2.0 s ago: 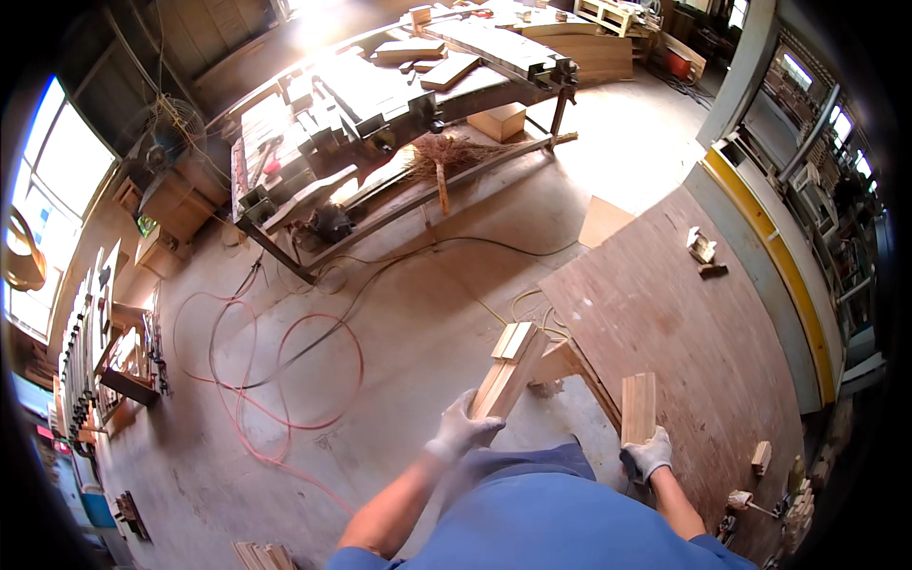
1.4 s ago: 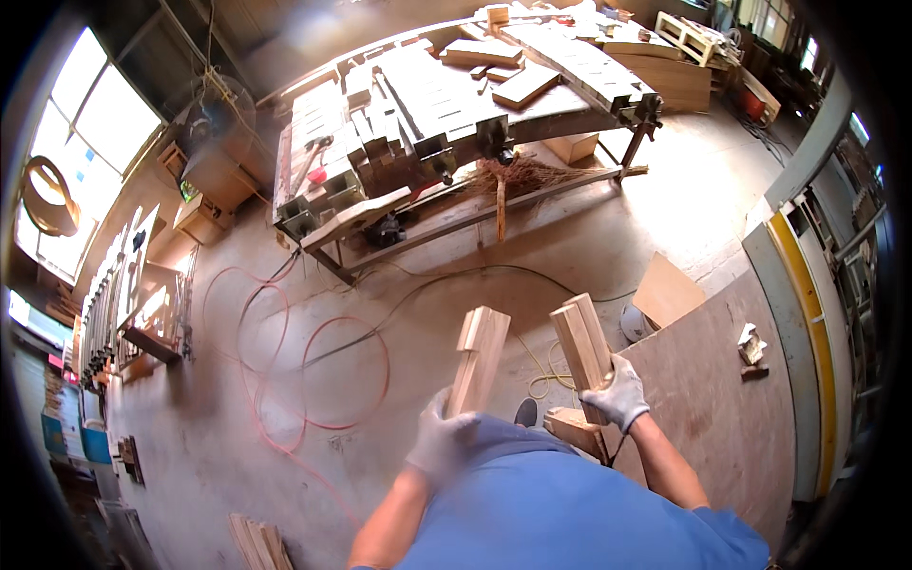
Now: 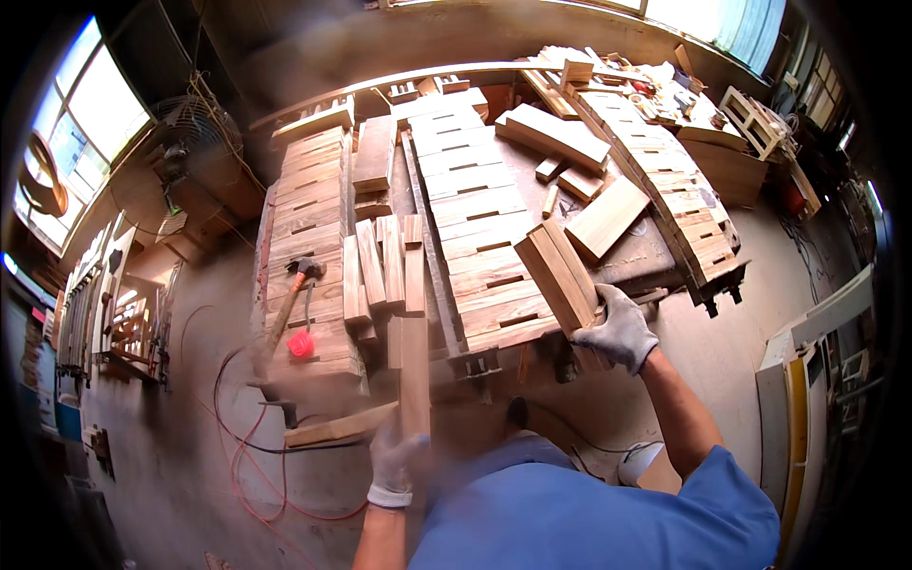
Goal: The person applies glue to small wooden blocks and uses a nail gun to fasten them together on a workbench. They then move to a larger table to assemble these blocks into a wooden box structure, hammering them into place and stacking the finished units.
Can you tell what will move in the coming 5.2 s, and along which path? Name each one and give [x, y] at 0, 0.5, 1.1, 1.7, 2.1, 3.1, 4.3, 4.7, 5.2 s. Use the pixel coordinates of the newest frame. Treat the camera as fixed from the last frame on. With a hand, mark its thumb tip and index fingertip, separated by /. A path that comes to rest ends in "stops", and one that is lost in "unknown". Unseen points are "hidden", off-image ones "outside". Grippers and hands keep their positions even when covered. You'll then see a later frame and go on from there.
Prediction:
notched wooden block: [405, 378] [353, 339] [320, 326] [329, 283] [354, 243] stops
notched wooden block: [418, 378] [366, 334] [339, 322] [346, 281] [371, 245] stops
bundle of wooden blocks: [561, 285] [446, 272] [369, 255] [394, 259] stops
long wooden wrench with a center hole: [356, 423] [356, 423] [356, 423] [356, 423] [356, 423] [371, 429] [473, 425] [468, 429] [480, 422]
left hand: [424, 438]/[409, 407] [381, 391]/[365, 372] [355, 375]/[312, 357] [356, 329]/[312, 310] [371, 283]/[330, 255] [348, 451]/[337, 430] [439, 442]/[434, 425] [450, 443]/[439, 423] [488, 431]/[482, 402]
right hand: [573, 336]/[594, 289] [471, 304]/[482, 277] [389, 276]/[396, 243] [452, 305]/[455, 268] [464, 351]/[462, 314] [463, 392]/[456, 376] [525, 423]/[521, 412] [507, 426]/[502, 420] [484, 431]/[487, 427]

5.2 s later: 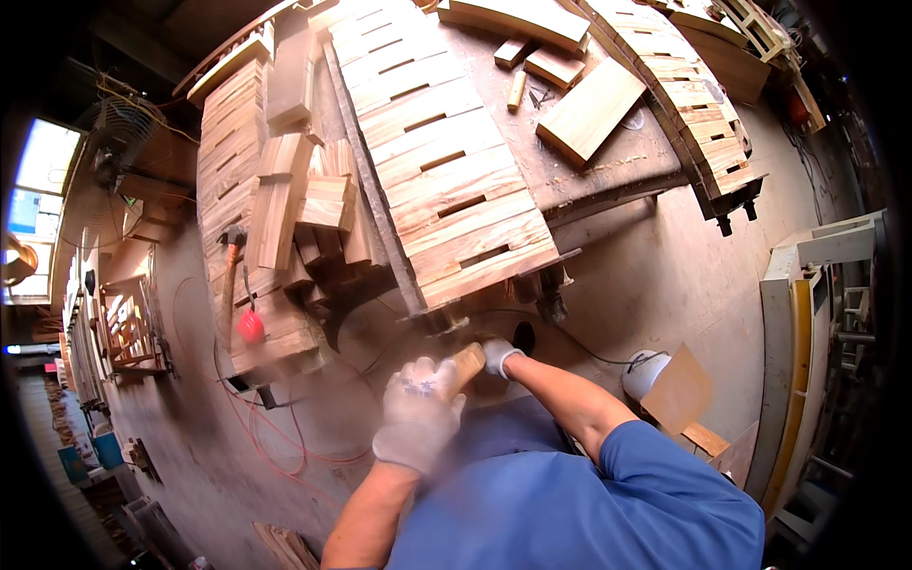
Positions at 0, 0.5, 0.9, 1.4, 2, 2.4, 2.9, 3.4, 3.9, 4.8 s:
long wooden wrench with a center hole: [459, 368] [456, 358] [455, 357] [452, 358] [451, 375] [453, 396] [550, 377] [550, 387] [552, 383] [568, 373]
left hand: [460, 398]/[448, 366] [446, 363]/[434, 357] [429, 359]/[426, 358] [372, 361]/[364, 347] [436, 368]/[439, 362] [450, 346]/[445, 349] [447, 340]/[464, 340] [446, 340]/[462, 335] [449, 337]/[460, 335] [450, 341]/[469, 343]
right hand: [470, 366]/[474, 359] [468, 357]/[472, 344] [468, 337]/[468, 338] [520, 322]/[518, 326] [436, 380]/[441, 355] [447, 402]/[448, 379] [541, 385]/[544, 366] [542, 395]/[543, 375] [544, 390]/[547, 371] [551, 376]/[560, 356]

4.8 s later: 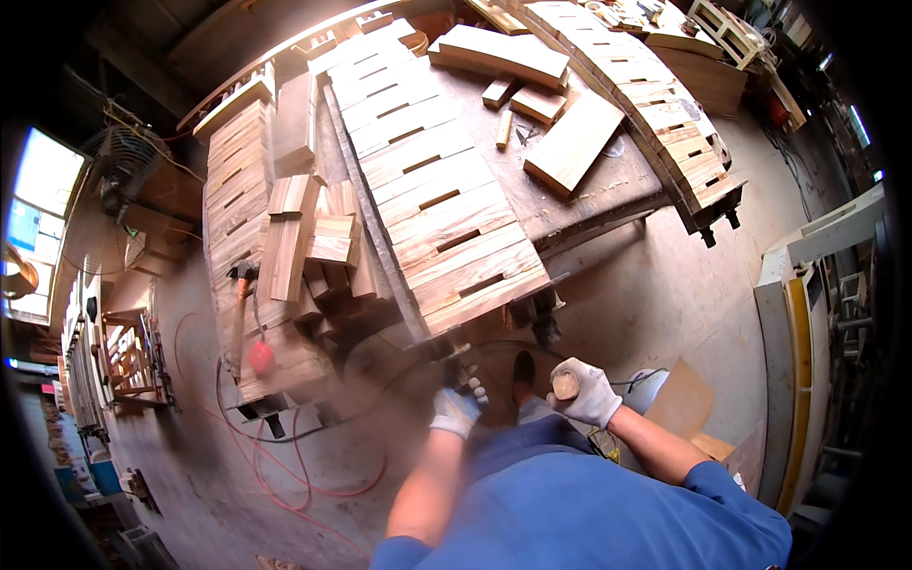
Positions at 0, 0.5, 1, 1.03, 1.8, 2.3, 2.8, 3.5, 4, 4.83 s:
long wooden wrench with a center hole: [564, 388] [577, 359] [560, 342] [561, 342] [561, 335] [549, 367] [556, 388] [566, 406] [562, 407] [582, 406]
left hand: [452, 369]/[470, 370] [532, 417]/[517, 378] [520, 394]/[506, 374] [520, 395]/[506, 375] [513, 391]/[497, 364] [530, 379]/[514, 353] [536, 344]/[523, 349] [525, 338]/[543, 339] [537, 344]/[531, 337] [548, 329]/[564, 325]
right hand: [550, 394]/[556, 374] [618, 332]/[613, 311] [601, 296]/[596, 292] [601, 296]/[596, 292] [608, 294]/[598, 282] [546, 360]/[551, 343] [542, 393]/[549, 377] [557, 414]/[559, 400] [555, 416]/[556, 402] [570, 419]/[570, 401]

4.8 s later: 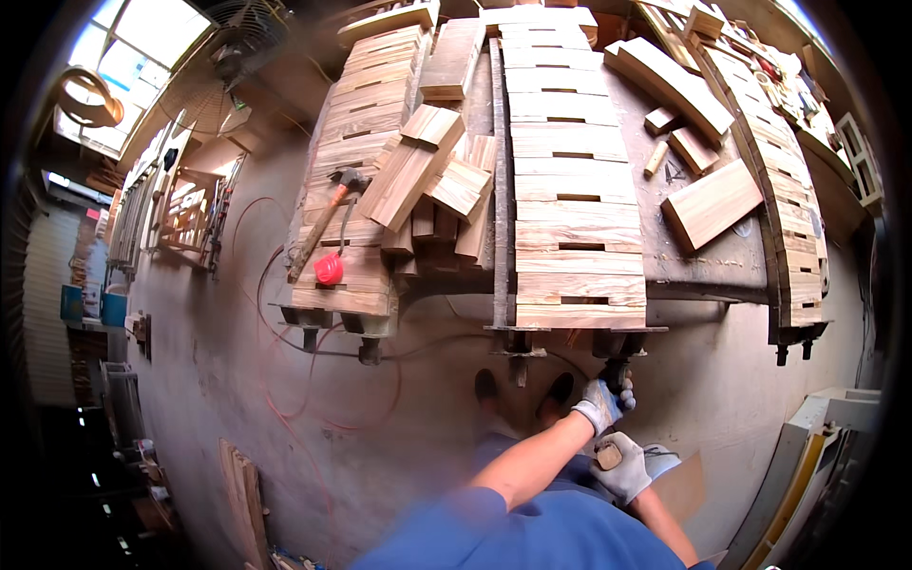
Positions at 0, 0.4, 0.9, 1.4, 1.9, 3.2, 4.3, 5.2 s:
long wooden wrench with a center hole: [608, 456] [607, 448] [610, 446] [613, 447] [638, 443] [538, 452] [573, 430] [657, 403]
left hand: [612, 368]/[628, 371] [631, 373]/[617, 367] [611, 374]/[627, 373] [608, 374]/[624, 376] [572, 452]/[593, 419] [562, 313]/[559, 276] [554, 306]/[560, 279] [551, 310]/[556, 282]
right hand: [592, 464]/[601, 447] [594, 457]/[601, 441] [597, 456]/[604, 440] [594, 456]/[600, 440] [663, 451]/[676, 429] [536, 507]/[552, 499] [546, 485]/[567, 483] [620, 464]/[648, 447]

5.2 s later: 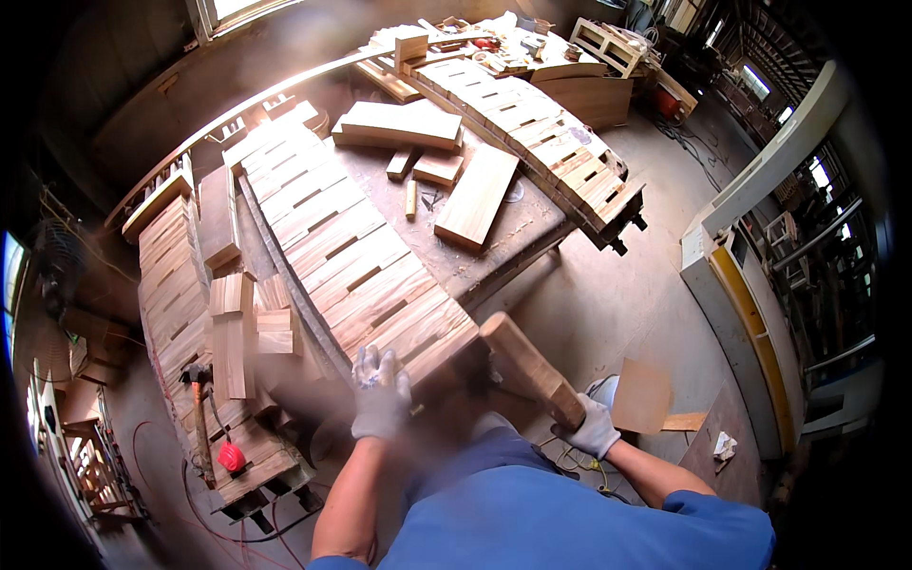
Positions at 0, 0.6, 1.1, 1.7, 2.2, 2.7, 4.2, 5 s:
long wooden wrench with a center hole: [534, 372] [459, 197] stops
set of slotted wooden blocks: [432, 349] [432, 349] [432, 349] [422, 353] [401, 339] [402, 335] [452, 292] [436, 206]
left hand: [402, 375]/[391, 353] [369, 378]/[353, 363] [357, 383]/[348, 379] [364, 386]/[362, 388] [350, 371]/[349, 373] [359, 361]/[358, 362] [417, 305]/[381, 309] [413, 164]/[392, 156]
right hand: [554, 429]/[564, 401] [474, 234]/[481, 241] [472, 307]/[479, 311] [464, 313]/[473, 317] [445, 308]/[456, 296] [438, 310]/[448, 305] [497, 291]/[499, 285] [465, 254]/[460, 258]

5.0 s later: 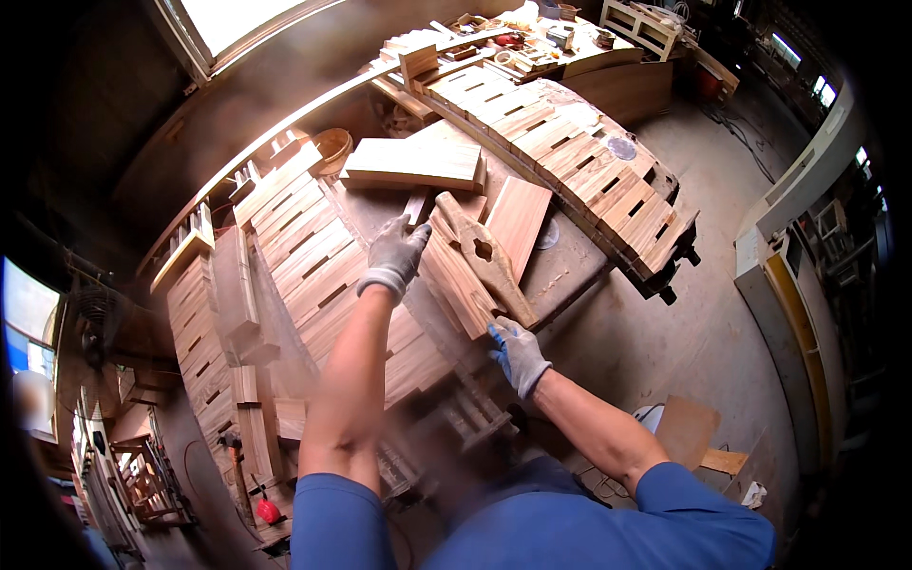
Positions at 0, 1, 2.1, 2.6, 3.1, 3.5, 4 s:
notched wooden block: [248, 423] [248, 423] [248, 423] [252, 404] [412, 432] [435, 423] [415, 401]
notched wooden block: [264, 422] [264, 422] [264, 422] [267, 394] [250, 420] stops
set of slotted wooden blocks: [453, 279] [407, 256] stops
left hand: [426, 226]/[404, 214] [377, 424]/[366, 412] [291, 424]/[258, 411] [280, 432]/[254, 410] [403, 474]/[398, 430] [422, 459]/[421, 415] [399, 420]/[394, 389]
right hand: [493, 322]/[490, 321] [441, 379]/[459, 357] [469, 324]/[478, 305] [469, 417]/[472, 398] [476, 391]/[476, 385] [466, 379]/[471, 387] [454, 387]/[450, 361]

